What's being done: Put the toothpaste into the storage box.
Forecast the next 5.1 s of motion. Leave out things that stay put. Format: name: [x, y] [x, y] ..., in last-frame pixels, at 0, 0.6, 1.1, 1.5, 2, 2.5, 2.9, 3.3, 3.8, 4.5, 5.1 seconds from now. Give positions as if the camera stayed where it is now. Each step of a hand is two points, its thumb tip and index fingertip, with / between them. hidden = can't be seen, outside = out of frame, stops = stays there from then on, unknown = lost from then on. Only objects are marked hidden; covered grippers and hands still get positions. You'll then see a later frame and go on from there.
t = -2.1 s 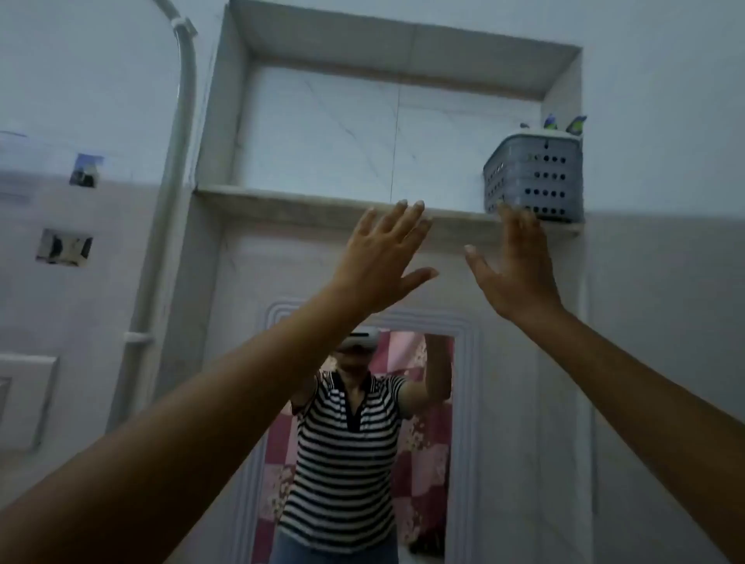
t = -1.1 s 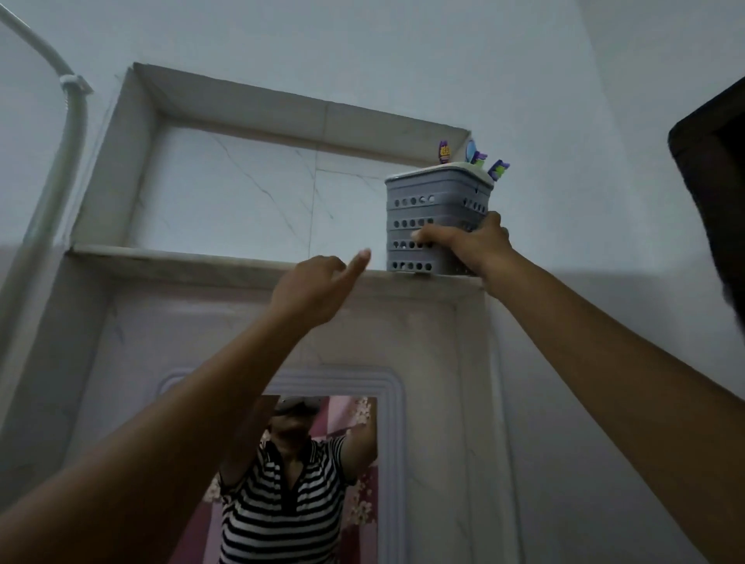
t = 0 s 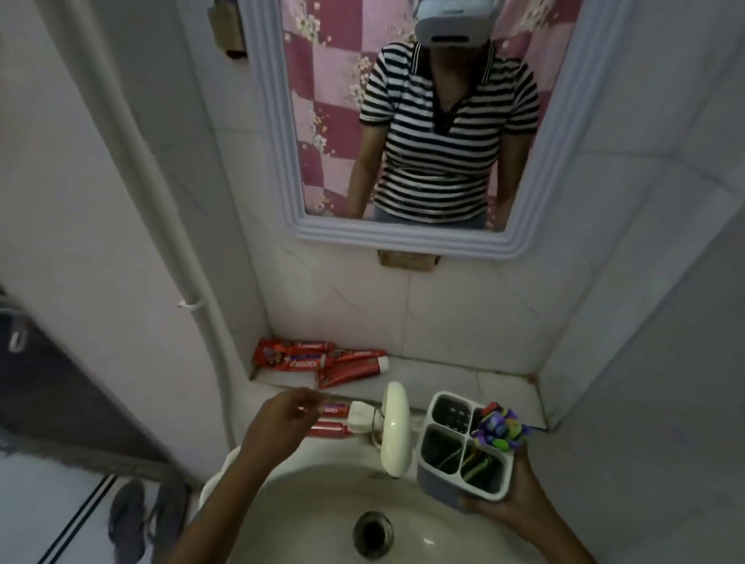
gray perforated storage box: [466, 451] [465, 436] [464, 435] [462, 440] [459, 443] [457, 435] [460, 429] [458, 436] [460, 446] [457, 434] [456, 438]
red toothpaste tube with white cap: [352, 371] [365, 372] [418, 334] [423, 355] [429, 378] [435, 399] [436, 395] [434, 399] stops
large red Closeup toothpaste tube: [289, 361] [289, 361] [289, 361] [289, 361] [289, 361] [297, 363] [325, 351] [424, 341] [446, 437] [435, 437] [436, 434]
small red toothpaste tube: [329, 409] [329, 409] [329, 409] [329, 409] [329, 409] [329, 409] [329, 409] [329, 409] [327, 410] [323, 412] [445, 365]
left hand: [320, 410]/[326, 401] [355, 390]/[350, 358] [400, 351]/[414, 320] [446, 395]/[460, 380] [446, 404]/[454, 389] [324, 365]/[332, 340] [313, 349]/[323, 338] [405, 320]/[414, 316] [440, 419]/[456, 411] [313, 408]/[311, 393] [443, 343]/[449, 337]
right hand: [465, 503]/[472, 446] [471, 492]/[477, 418] [465, 486]/[481, 409] [465, 490]/[480, 413] [459, 487]/[476, 414] [460, 485]/[478, 414] [459, 478]/[474, 403] [460, 484]/[478, 402] [464, 487]/[481, 405] [462, 491]/[475, 420] [459, 489]/[477, 414]

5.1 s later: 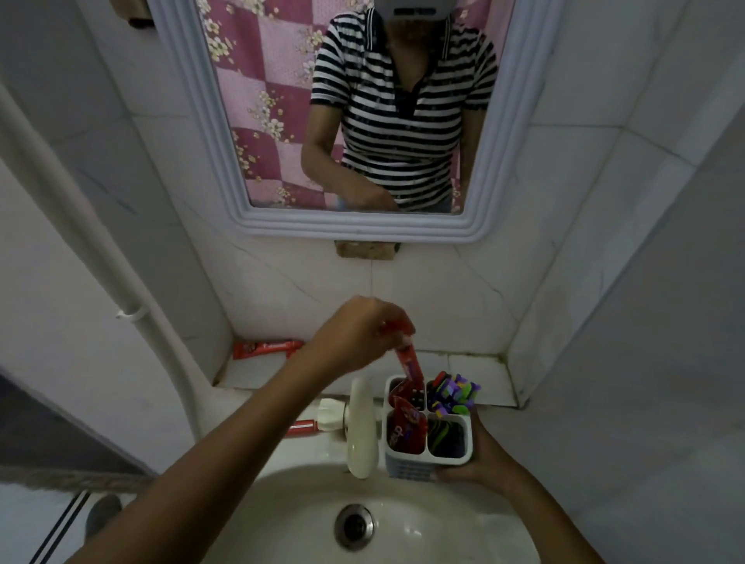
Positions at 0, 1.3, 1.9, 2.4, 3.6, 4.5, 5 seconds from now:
small red toothpaste tube: [298, 429] [385, 368] [401, 388] [401, 424] hidden hidden hidden
small red toothpaste tube: [323, 350] [323, 350] [323, 350] [323, 350] [323, 350] [323, 350] [381, 315]
left hand: [406, 335]/[413, 328] [379, 347]/[390, 332] [404, 363]/[409, 356] [400, 396]/[398, 387] [411, 417]/[412, 411] [310, 363]/[317, 342] [376, 309]/[379, 286]

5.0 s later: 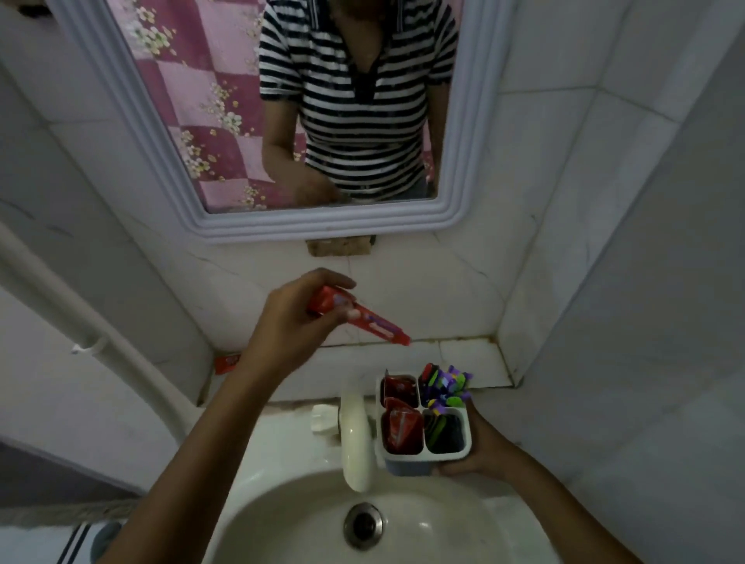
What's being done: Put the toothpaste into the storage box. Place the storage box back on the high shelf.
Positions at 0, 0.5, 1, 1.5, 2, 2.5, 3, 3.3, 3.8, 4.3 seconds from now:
gray perforated storage box: [424, 423] [424, 428] [421, 423] [420, 427] [422, 440] [437, 414] outside hidden hidden hidden
large red Closeup toothpaste tube: [402, 429] [403, 430] [403, 429] [401, 430] [403, 437] [416, 404] hidden hidden hidden hidden
small red toothpaste tube: [363, 317] [441, 434] [442, 441] [441, 445] hidden hidden hidden hidden hidden hidden
small red toothpaste tube: [228, 363] [228, 363] [264, 358] [408, 318] [472, 427] [468, 431] hidden hidden hidden hidden
left hand: [357, 311]/[357, 286] [438, 373]/[443, 346] [258, 373]/[267, 349] [393, 334]/[392, 317] [476, 398]/[482, 373] [396, 357]/[390, 350] unknown
right hand: [434, 474]/[445, 390] [442, 470]/[448, 383] [442, 470]/[445, 388] [439, 471]/[442, 390] [437, 475]/[443, 389] [438, 457]/[456, 364] outside unknown

